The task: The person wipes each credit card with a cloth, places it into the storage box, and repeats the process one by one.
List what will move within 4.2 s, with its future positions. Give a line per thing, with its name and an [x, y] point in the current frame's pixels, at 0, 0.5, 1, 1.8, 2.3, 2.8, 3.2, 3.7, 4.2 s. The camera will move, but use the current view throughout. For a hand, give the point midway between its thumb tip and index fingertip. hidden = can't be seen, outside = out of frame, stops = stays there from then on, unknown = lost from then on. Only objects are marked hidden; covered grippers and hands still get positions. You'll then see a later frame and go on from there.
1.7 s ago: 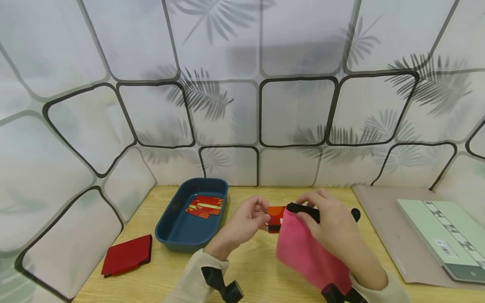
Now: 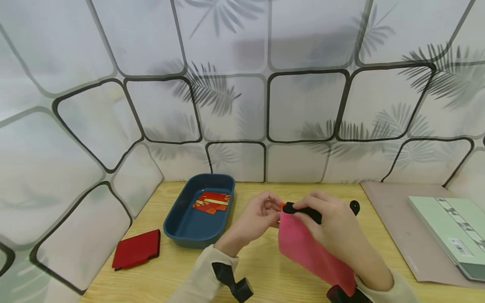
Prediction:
pink cloth with black trim: [308, 247] [314, 246] [332, 232] [342, 221] [325, 235] [307, 249] [303, 250] [305, 244] [326, 235]
red credit card: [283, 206] [285, 213] [292, 202] [284, 183] [286, 188] [296, 197] [291, 200] [288, 203] [292, 206]
left hand: [282, 209] [281, 207] [275, 199] [269, 190] [273, 196] [285, 205] [285, 212] [283, 218] [278, 215]
right hand: [293, 212] [301, 208] [325, 191] [344, 180] [322, 194] [294, 213] [292, 208] [299, 208] [323, 196]

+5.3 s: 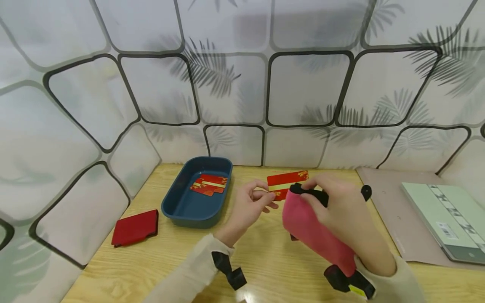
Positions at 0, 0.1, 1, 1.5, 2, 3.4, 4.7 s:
pink cloth with black trim: [312, 228] [301, 227] [306, 217] [330, 206] [317, 227] [302, 217] [307, 227]
right hand: [303, 192] [293, 193] [305, 181] [330, 170] [307, 190] [299, 179] [298, 190]

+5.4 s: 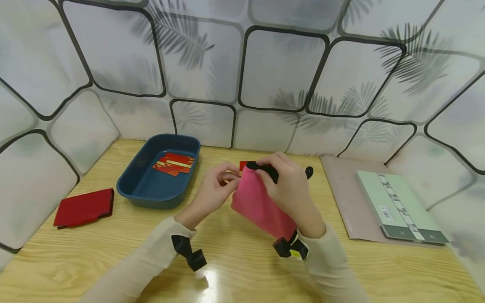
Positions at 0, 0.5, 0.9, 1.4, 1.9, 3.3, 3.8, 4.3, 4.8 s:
pink cloth with black trim: [260, 203] [270, 198] [280, 194] [296, 187] [290, 189] stops
red credit card: [245, 166] [251, 170] [251, 167] [239, 153] [198, 140] [178, 163] stops
left hand: [242, 178] [239, 177] [236, 175] [223, 161] [182, 141] [163, 153] [187, 153] [220, 174] [250, 202]
right hand: [256, 168] [271, 161] [284, 156] [297, 153] stops

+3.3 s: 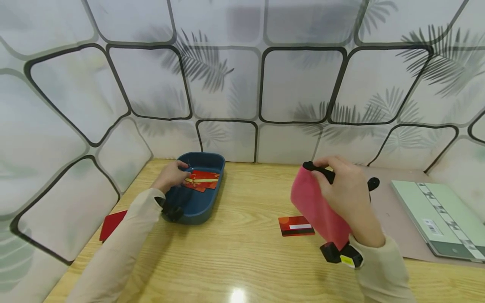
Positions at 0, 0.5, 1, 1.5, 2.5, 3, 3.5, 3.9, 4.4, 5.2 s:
pink cloth with black trim: [316, 204] [318, 204] [319, 205] [319, 203] [318, 205] [317, 206] [316, 207] [305, 219] [292, 222] [303, 213]
red credit card: [296, 226] [296, 226] [296, 226] [296, 226] [299, 226] [297, 223] [283, 201] [277, 188] stops
left hand: [190, 170] [212, 170] [245, 189] [276, 217] [284, 226] [284, 219] [272, 197] [269, 187] [274, 188] [267, 182]
right hand: [315, 168] [316, 168] [318, 167] [318, 167] [317, 168] [316, 169] [313, 171] [297, 182] [281, 187] [301, 177]

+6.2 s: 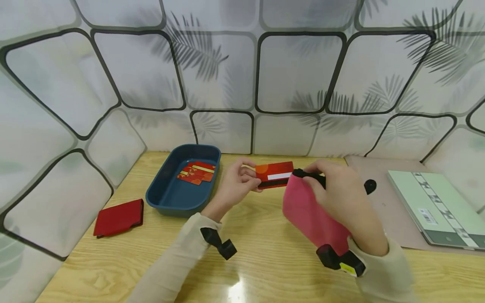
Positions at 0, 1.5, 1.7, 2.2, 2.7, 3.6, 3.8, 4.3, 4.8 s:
pink cloth with black trim: [311, 212] [300, 205] [307, 201] [326, 197] [309, 214] [280, 212] [280, 211] [284, 211] [297, 206]
right hand: [304, 175] [297, 167] [305, 164] [326, 160] [302, 177] [272, 178] [273, 178] [280, 176] [295, 169]

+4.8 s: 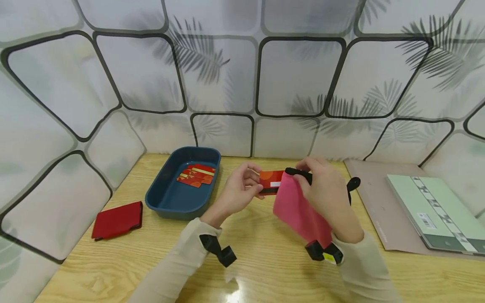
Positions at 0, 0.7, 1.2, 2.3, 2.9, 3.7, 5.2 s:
pink cloth with black trim: [298, 210] [319, 210] [293, 214] [283, 211] [300, 202] [318, 195] [285, 216]
red credit card: [274, 182] [274, 175] [273, 175] [264, 179] [271, 175] [268, 169] [272, 173]
left hand: [262, 179] [258, 175] [261, 177] [259, 181] [254, 171] [253, 167] [268, 181]
right hand: [296, 172] [315, 173] [283, 181] [278, 174] [303, 163] [322, 158] [276, 180]

